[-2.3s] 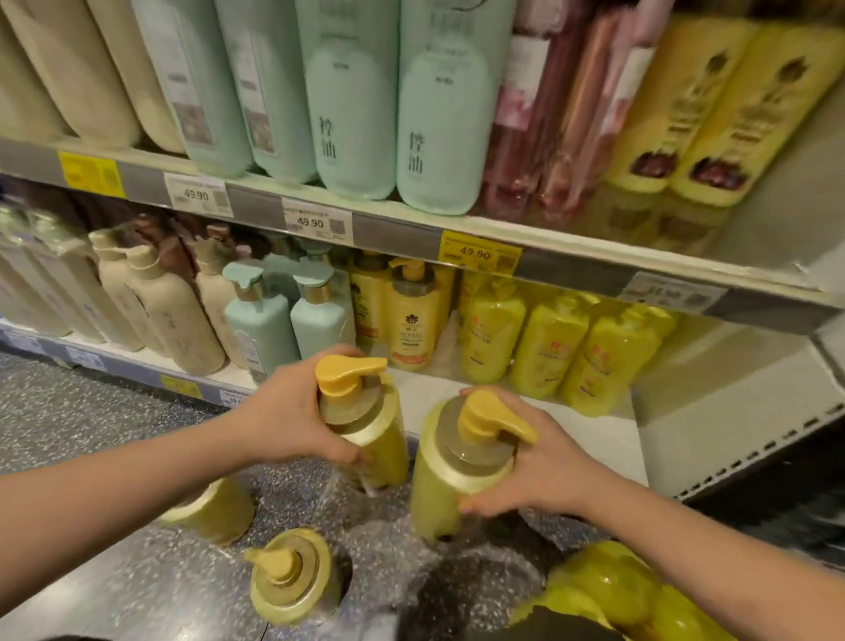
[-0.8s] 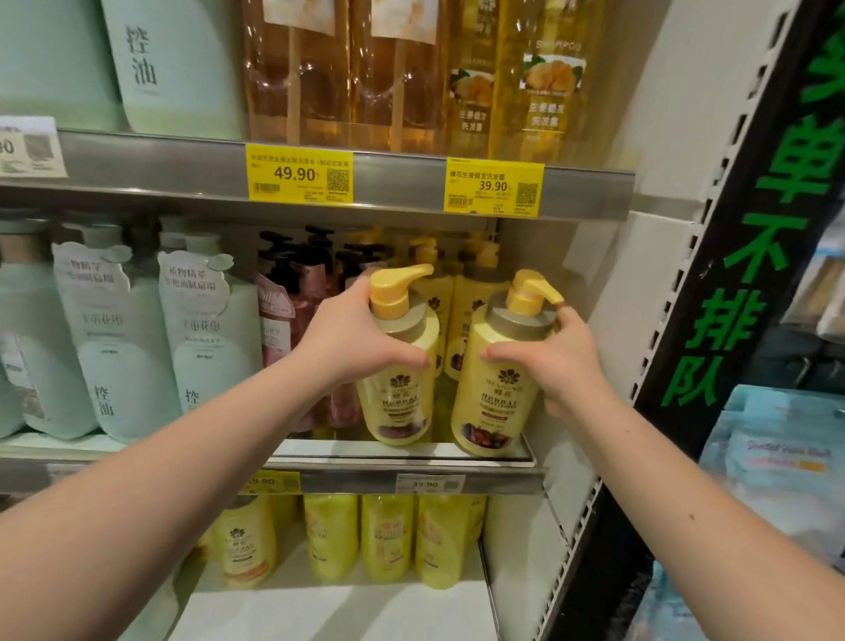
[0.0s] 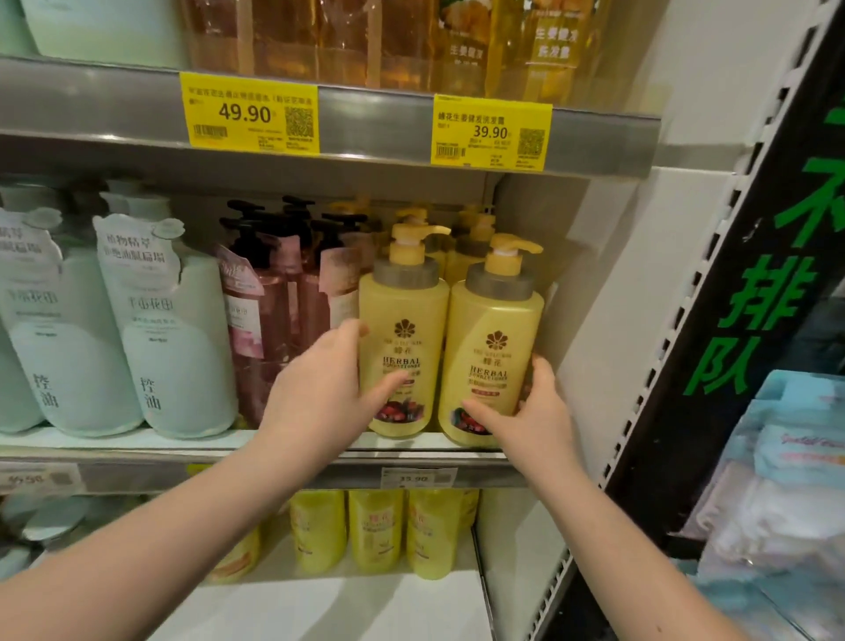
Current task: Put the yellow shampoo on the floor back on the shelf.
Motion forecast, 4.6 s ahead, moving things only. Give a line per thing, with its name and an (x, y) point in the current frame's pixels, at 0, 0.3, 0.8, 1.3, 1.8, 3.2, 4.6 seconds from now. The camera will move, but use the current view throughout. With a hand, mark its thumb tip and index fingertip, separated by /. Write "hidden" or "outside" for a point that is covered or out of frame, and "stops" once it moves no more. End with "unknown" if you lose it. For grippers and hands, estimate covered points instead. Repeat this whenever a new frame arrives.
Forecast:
yellow pump bottle with grey collar: (401, 338) (407, 337) (414, 321) stops
yellow pump bottle with grey collar: (490, 349) (488, 341) (486, 324) stops
yellow pump bottle with grey collar: outside outside outside outside outside outside (486, 338)
left hand: (410, 365)/(370, 319) (411, 382)/(368, 369) (417, 362)/(380, 351) (389, 373)/(370, 348) (156, 579)/(136, 592) outside (388, 252)/(465, 294)
right hand: (460, 401)/(519, 351) (467, 391)/(509, 347) (470, 369)/(512, 325) (474, 357)/(492, 330) (239, 555)/(234, 538) outside (480, 374)/(498, 266)

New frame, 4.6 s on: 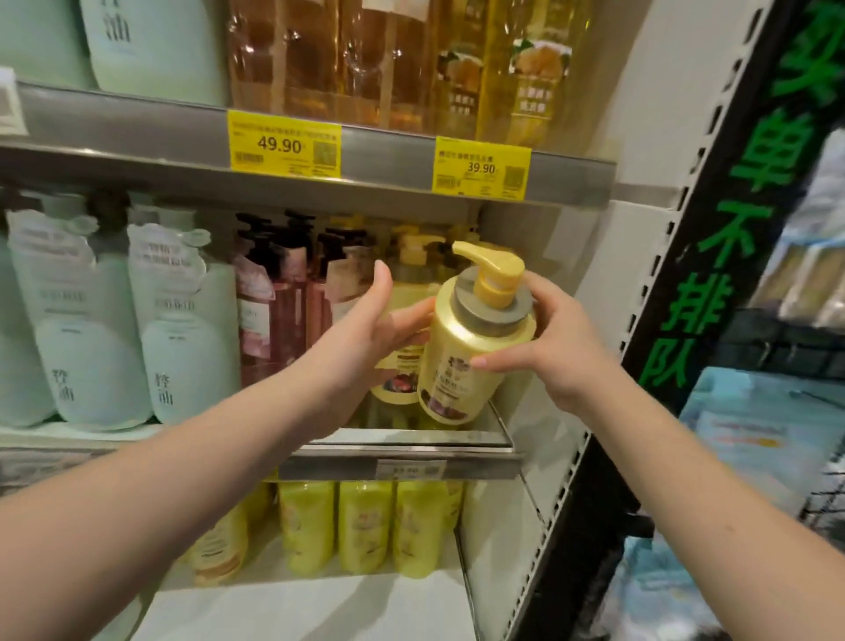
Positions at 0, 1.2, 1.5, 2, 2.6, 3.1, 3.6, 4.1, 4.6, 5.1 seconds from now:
yellow pump bottle with grey collar: (473, 341) (454, 355) (436, 413) stops
yellow pump bottle with grey collar: outside outside outside outside outside outside outside (139, 611) stops
left hand: (396, 262)/(457, 300) (385, 284)/(414, 311) (275, 305)/(334, 332) outside outside outside outside (32, 568)/(121, 589) (70, 545)/(113, 562) (88, 542)/(115, 568)
right hand: (471, 366)/(486, 277) (469, 333)/(504, 271) (420, 342)/(434, 302) (57, 585)/(63, 535) outside outside outside outside/(172, 544) (124, 630)/(180, 533) (140, 621)/(195, 525)

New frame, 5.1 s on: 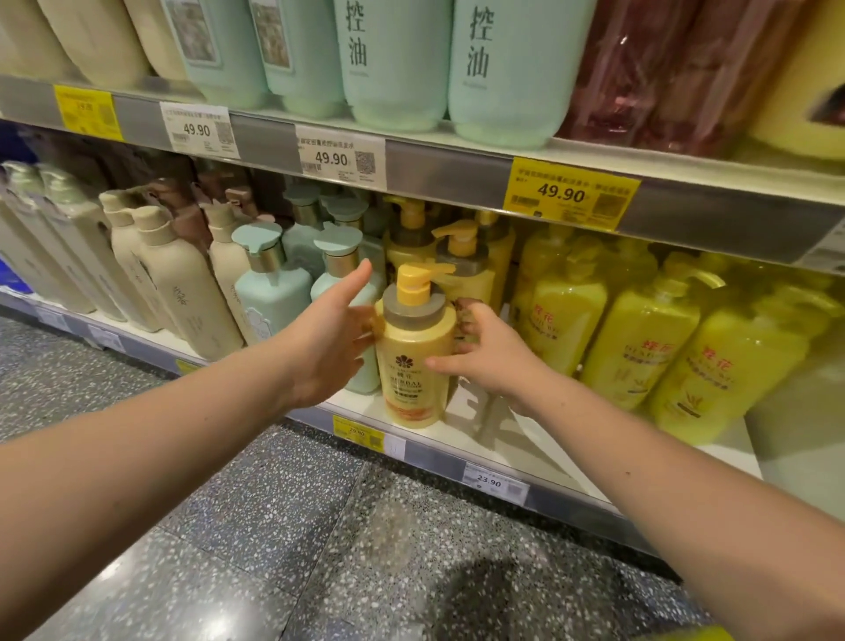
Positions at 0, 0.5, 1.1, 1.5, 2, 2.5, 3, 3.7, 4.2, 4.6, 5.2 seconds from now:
glossy all-yellow pump bottle: hidden outside outside outside outside (694, 638) (612, 504) (528, 380) (525, 376) (520, 368) (522, 368)
glossy all-yellow pump bottle: hidden hidden outside outside outside outside outside (657, 410) (643, 397) (639, 392) (620, 385)
left hand: (377, 264)/(388, 311) (513, 294)/(505, 329) (812, 598)/(781, 599) outside/(767, 608) outside outside/(770, 622) (656, 602)/(708, 461) (562, 401)/(554, 337) (572, 377)/(544, 324) (545, 375)/(541, 323) (547, 346)/(549, 262)
right hand: (416, 362)/(457, 295) (532, 386)/(552, 317) outside outside outside outside outside (643, 438)/(661, 347) (626, 407)/(656, 348) (641, 416)/(650, 352) (630, 408)/(640, 340)

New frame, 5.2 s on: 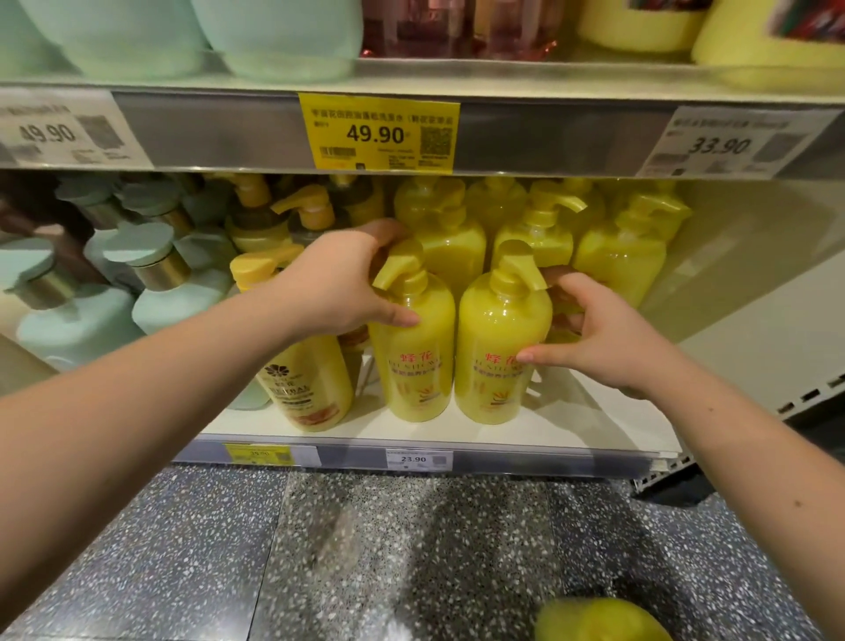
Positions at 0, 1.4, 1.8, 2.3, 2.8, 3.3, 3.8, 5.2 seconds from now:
glossy all-yellow pump bottle: (601, 621) (601, 621) (601, 621) outside (637, 525) (608, 324) (565, 352) (573, 348)
glossy all-yellow pump bottle: outside outside outside outside outside (764, 381) (676, 360) (675, 344)
left hand: (423, 314)/(407, 218) (618, 544)/(618, 467) outside/(666, 606) outside/(671, 622) outside/(734, 510) (707, 398)/(671, 278) (635, 374)/(609, 298) (638, 312)/(599, 226)
right hand: (516, 359)/(517, 281) (712, 544)/(715, 451) outside outside outside/(798, 494) (766, 434)/(759, 296) (662, 371)/(673, 295) (663, 365)/(681, 287)

